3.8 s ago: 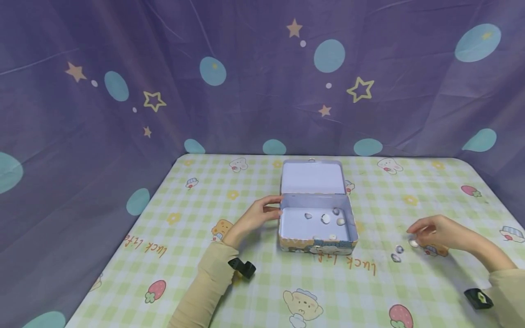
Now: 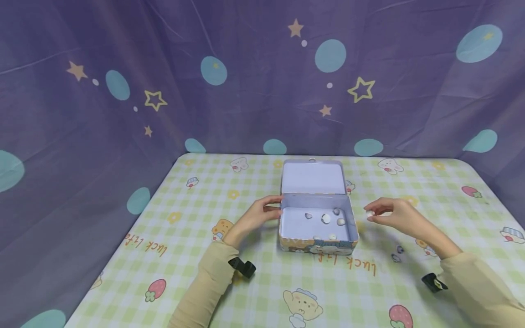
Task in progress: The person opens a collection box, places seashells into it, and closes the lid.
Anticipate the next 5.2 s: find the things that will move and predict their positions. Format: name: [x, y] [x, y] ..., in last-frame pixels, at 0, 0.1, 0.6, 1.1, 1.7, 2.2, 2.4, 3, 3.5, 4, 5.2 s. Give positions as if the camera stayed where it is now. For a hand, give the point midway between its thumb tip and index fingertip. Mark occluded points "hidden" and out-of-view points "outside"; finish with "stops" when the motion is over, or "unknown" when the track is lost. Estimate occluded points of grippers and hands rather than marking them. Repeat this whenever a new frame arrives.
white round seashell: [370, 214] [367, 213] [354, 209] [343, 210] [333, 215] [327, 219] [323, 229] stops
right hand: [360, 213] [357, 212] [345, 210] [333, 212] [325, 216] [323, 220] [325, 219] [341, 218] [359, 223] [372, 231] [390, 251]

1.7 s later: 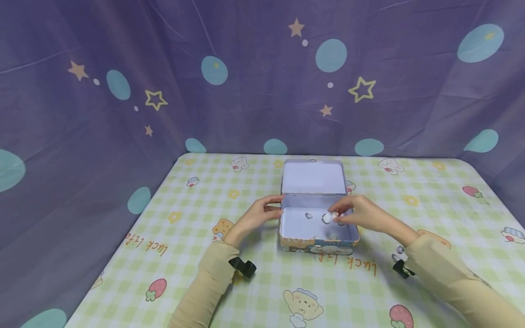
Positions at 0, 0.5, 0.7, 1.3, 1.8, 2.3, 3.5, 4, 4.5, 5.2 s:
white round seashell: [334, 215] [327, 219] [323, 228] stops
right hand: [326, 216] [323, 220] [326, 219] [342, 217] [359, 223] [373, 231] [391, 251] stops

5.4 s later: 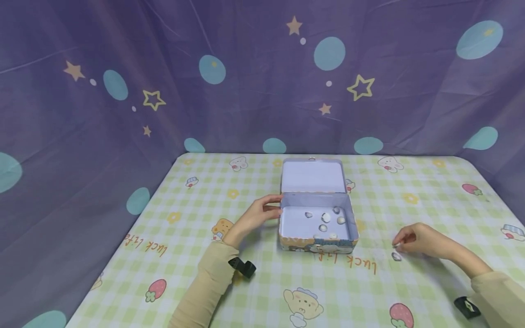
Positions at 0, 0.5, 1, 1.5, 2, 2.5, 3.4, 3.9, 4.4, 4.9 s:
small purple-gray seashell: [396, 245] [391, 239] [386, 230] [379, 222] [370, 213] [356, 207] [331, 203] [319, 205] [304, 227] [287, 231]
right hand: [389, 247] [384, 240] [378, 231] [372, 221] [362, 213] [349, 208] [323, 204] [312, 207] [306, 209] [316, 209]

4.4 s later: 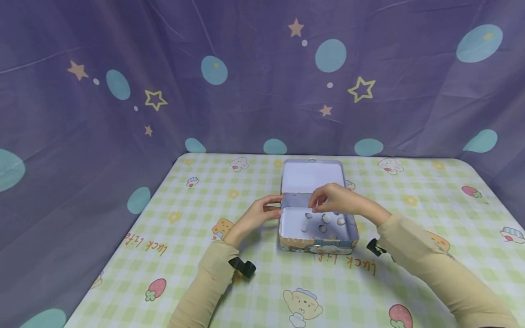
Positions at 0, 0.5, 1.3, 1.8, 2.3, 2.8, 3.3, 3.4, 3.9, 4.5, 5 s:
small purple-gray seashell: [304, 228] [287, 232] stops
right hand: [306, 210] [316, 209] [349, 218] [364, 228] [376, 241] [382, 255] stops

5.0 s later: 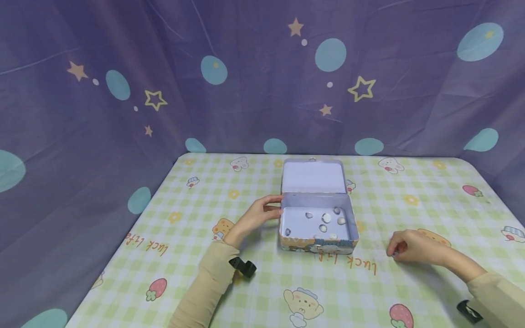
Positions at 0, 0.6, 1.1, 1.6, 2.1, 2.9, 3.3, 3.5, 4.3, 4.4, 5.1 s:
gray and white seashell: [395, 255] [392, 254] [389, 249] [385, 241] [379, 228] [365, 218] [357, 217] [352, 218] [341, 224] [340, 237] hidden
right hand: [385, 257] [383, 256] [381, 250] [377, 241] [372, 227] [357, 215] [348, 215] [343, 217] [335, 222] [335, 221] [338, 207]

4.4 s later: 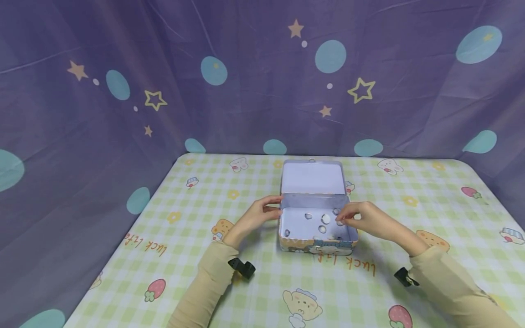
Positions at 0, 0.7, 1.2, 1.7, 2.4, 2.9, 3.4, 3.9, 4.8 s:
left hand: [276, 205] [276, 205] [270, 191] [269, 177] [271, 174] [275, 174] [276, 169] [275, 165] [272, 173]
right hand: [334, 222] [338, 208] [341, 187] [344, 173] [342, 174] [341, 176] [342, 172] [343, 169] [348, 179]

